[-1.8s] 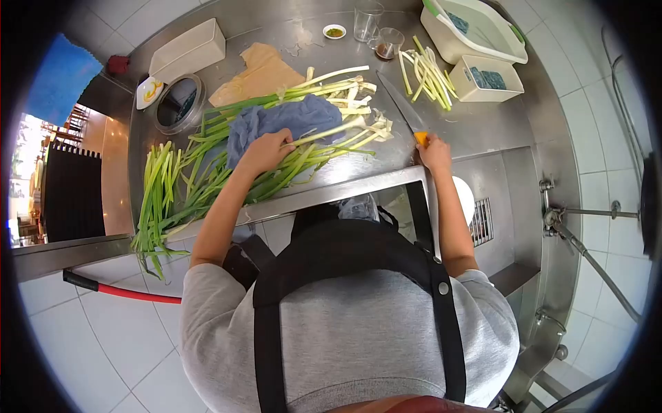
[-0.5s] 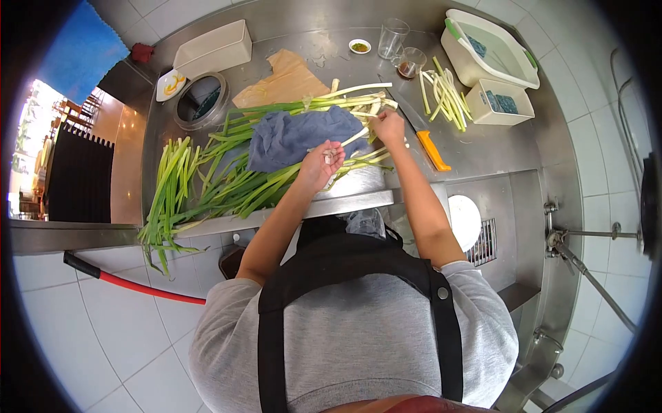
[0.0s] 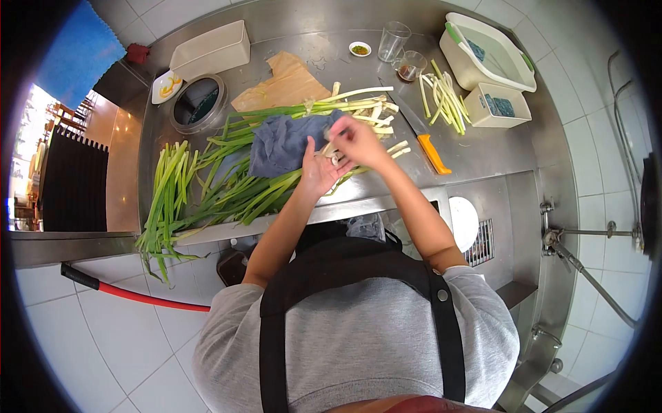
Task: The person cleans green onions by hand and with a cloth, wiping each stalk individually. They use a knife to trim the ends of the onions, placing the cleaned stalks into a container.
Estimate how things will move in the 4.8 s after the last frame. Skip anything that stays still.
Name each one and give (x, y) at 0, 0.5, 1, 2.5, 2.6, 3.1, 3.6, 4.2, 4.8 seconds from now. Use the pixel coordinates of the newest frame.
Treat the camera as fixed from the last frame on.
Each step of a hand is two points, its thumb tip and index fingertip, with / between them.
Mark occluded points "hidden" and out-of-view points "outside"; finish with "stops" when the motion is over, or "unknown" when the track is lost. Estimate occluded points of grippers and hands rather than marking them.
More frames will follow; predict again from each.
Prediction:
blue-grey cloth: (295, 144) (295, 144) (295, 144) (298, 140) (301, 141) (344, 126) (368, 98) (461, 103) (355, 134)
slender green onion: (322, 162) (322, 162) (322, 162) (322, 162) (322, 162) (308, 149) (350, 137) (289, 117) (332, 115)
onion root trimmings: (333, 157) (308, 128) (295, 100) hidden hidden hidden hidden hidden hidden
left hand: (312, 135)/(342, 141) (325, 124)/(323, 129) (304, 99)/(302, 101) (247, 68)/(245, 66) (263, 73)/(263, 71) (318, 142)/(311, 130) (334, 125)/(331, 117) (284, 85)/(284, 73) (343, 115)/(344, 105)
right hand: (337, 138)/(336, 131) (364, 119)/(365, 119) (371, 120)/(371, 119) (308, 138)/(315, 124) (308, 140)/(309, 126) (351, 106)/(341, 92) (404, 55)/(385, 43) (496, 93)/(475, 70) (374, 113)/(364, 99)

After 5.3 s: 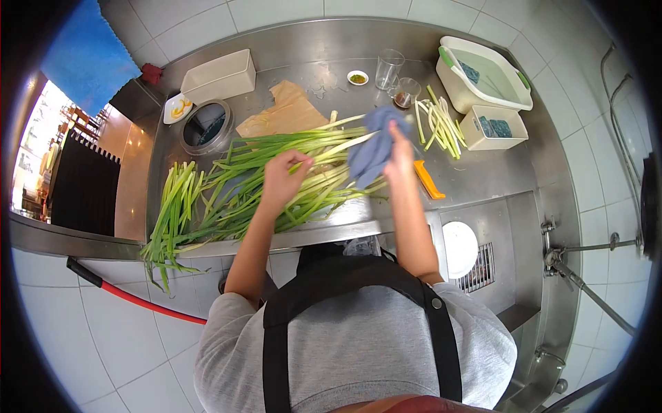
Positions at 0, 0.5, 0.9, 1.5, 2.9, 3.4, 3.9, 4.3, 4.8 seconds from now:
orange-handled knife: (417, 160) (417, 160) (417, 160) (417, 160) (440, 168) (441, 193) (411, 209) (398, 219) (397, 215)
blue-grey cloth: (374, 147) (315, 172) (359, 140) (321, 168) (325, 180) (314, 171) stops
slender green onion: (305, 161) (297, 173) (297, 176) (302, 145) (315, 177) (315, 196) (368, 222) stops
left hand: (309, 161)/(306, 162) (304, 158)/(302, 157) (292, 181)/(291, 177) (303, 132)/(305, 128) (327, 152)/(331, 138) (342, 180)/(341, 172) (392, 219)/(391, 215) (387, 224)/(388, 222) (386, 221)/(386, 218)
right hand: (393, 120)/(385, 119) (320, 154)/(312, 149) (372, 113)/(358, 114) (308, 166)/(309, 141) (444, 185)/(453, 189) (438, 218)/(430, 227) (414, 243)/(409, 252) (404, 248)/(407, 257) (402, 234)/(402, 244)

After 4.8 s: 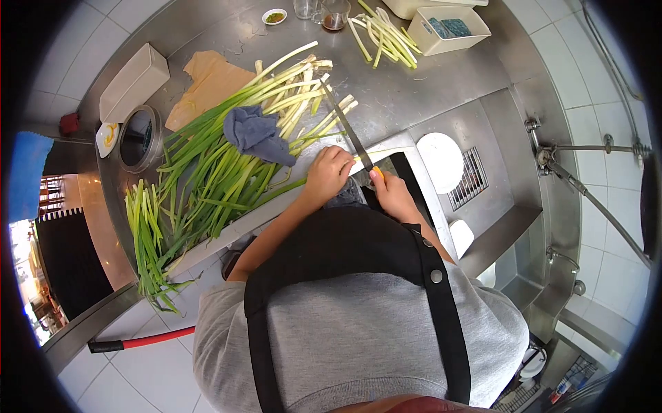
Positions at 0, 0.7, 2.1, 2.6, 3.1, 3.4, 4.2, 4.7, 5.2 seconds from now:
orange-handled knife: (361, 153) (381, 95) (372, 97) stops
blue-grey cloth: (255, 134) (255, 134) (255, 134) (255, 134) (264, 136) (314, 125) (309, 98) (317, 110) (333, 98)
slender green onion: (331, 170) (285, 159) (114, 298) (140, 230) hidden hidden hidden hidden hidden
long curved green onion: (242, 91) (242, 91) (242, 91) (242, 91) (242, 91) (242, 91) (247, 89) (139, 108) (65, 160)
green onion with loose skin: hidden hidden hidden hidden hidden hidden (269, 84) (299, 115) (318, 111)
left hand: (351, 162)/(349, 159) (309, 130)/(309, 124) (50, 258)/(47, 249) (135, 201)/(132, 197) (243, 138)/(251, 115) (269, 99)/(273, 75) (237, 102)/(237, 95) (142, 117)/(137, 114) (60, 174)/(61, 167)
right hand: (373, 172)/(377, 181) (394, 112)/(404, 106) (352, 58)/(356, 53) (354, 94)/(360, 80) (285, 132)/(287, 130) (361, 91)/(306, 97) (295, 85)/(290, 72) (296, 104)/(300, 97) (314, 111)/(314, 98)

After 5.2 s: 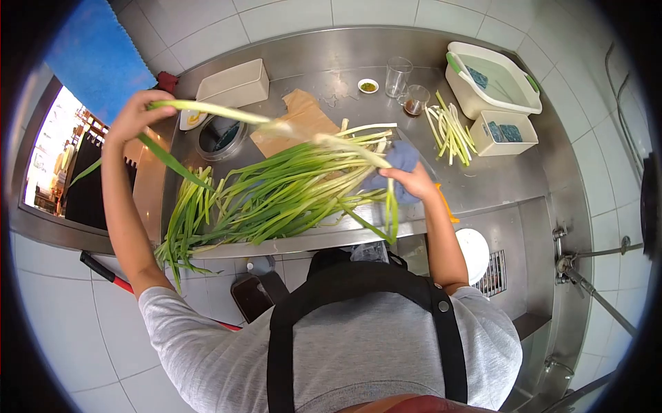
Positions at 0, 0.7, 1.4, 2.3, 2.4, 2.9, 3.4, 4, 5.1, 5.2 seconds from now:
orange-handled knife: (431, 179) (431, 179) (431, 179) (431, 179) (431, 179) (436, 180) (429, 223) (410, 225) (408, 217) (408, 216)
blue-grey cloth: (398, 168) (368, 160) (454, 148) (336, 144) stops
long curved green onion: (165, 104) (297, 134) (329, 156) (306, 156) (305, 163) (358, 179) (371, 223) (370, 224) (188, 155) (164, 170)
green onion with loose skin: (387, 170) (316, 205) stops
left hand: (171, 108)/(173, 104) (300, 138)/(295, 132) (328, 164)/(321, 158) (310, 164)/(305, 155) (308, 168)/(305, 160) (368, 182)/(364, 171) (400, 233)/(402, 227) (399, 234)/(402, 227) (232, 124)/(225, 116) (201, 134)/(195, 128)
right hand: (382, 173)/(384, 163) (408, 145)/(377, 129) (474, 139)/(461, 121) (383, 139)/(406, 132) (412, 163)/(435, 158) (441, 193)/(453, 181) (432, 251)/(432, 248) (415, 248)/(418, 245) (414, 240)/(411, 241) (414, 239)/(411, 241)

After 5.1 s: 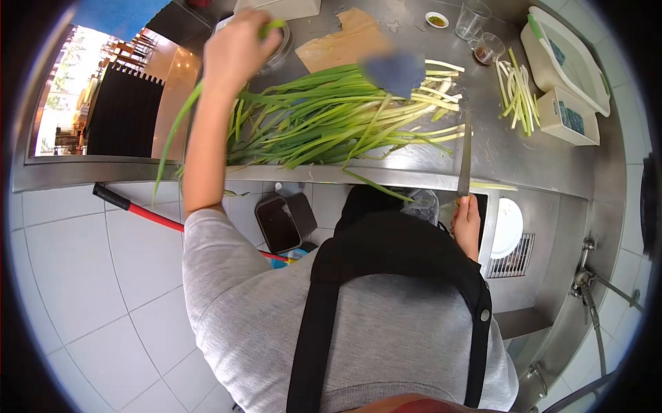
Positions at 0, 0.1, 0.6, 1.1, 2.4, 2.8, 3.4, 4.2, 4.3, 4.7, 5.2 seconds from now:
orange-handled knife: (465, 173) (466, 172) (462, 165) (507, 175) (504, 130) stops
blue-grey cloth: (393, 73) (393, 73) (393, 73) (393, 73) (407, 66) (475, 102) (408, 128) (439, 102) (412, 117) (427, 106) (406, 108)
long curved green onion: (217, 67) (188, 85) (140, 94) hidden hidden hidden hidden hidden hidden hidden hidden
green onion with loose skin: (364, 139) (364, 139) (364, 139) (364, 139) (364, 139) (364, 139) (387, 125) (332, 123) (342, 121) (323, 112) (350, 120)
left hand: (276, 29)/(266, 21) (235, 43)/(228, 37) (187, 47)/(180, 45) (386, 81)/(387, 72) (392, 73)/(394, 59) (449, 84)/(446, 66) (391, 116)/(397, 109) (348, 115)/(348, 98) (358, 113)/(359, 95) (339, 106)/(340, 89) (363, 115)/(363, 101)
right hand: (464, 199)/(459, 199) (464, 198)/(459, 199) (464, 195)/(458, 195) (491, 204)/(487, 195) (499, 148)/(508, 135) (492, 104)/(472, 93) (419, 102)/(401, 104) (437, 78)/(427, 74) (407, 92)/(402, 86) (407, 85)/(407, 83) (390, 93)/(391, 87)

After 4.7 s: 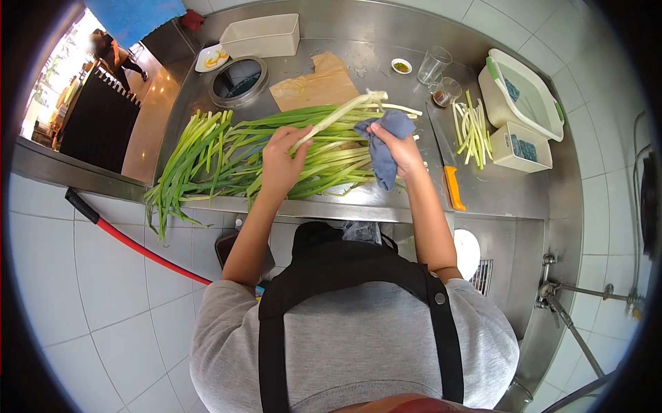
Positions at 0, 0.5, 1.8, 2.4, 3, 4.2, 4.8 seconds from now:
blue-grey cloth: (387, 145) (368, 147) (421, 180) (427, 182) (443, 186) (454, 168) (374, 162)
green onion with loose skin: (298, 146) (319, 155) (317, 134) (340, 140) (349, 149) (275, 148) (365, 150)
left hand: (310, 142)/(312, 127) (330, 152)/(331, 139) (320, 136)/(321, 129) (342, 144)/(344, 137) (350, 152)/(352, 144) (271, 151)/(275, 146) (364, 148)/(364, 143)
right hand: (370, 126)/(370, 124) (355, 133)/(356, 128) (419, 174)/(418, 164) (426, 178)/(424, 160) (449, 164)/(458, 165) (449, 149)/(448, 144) (399, 143)/(388, 133)

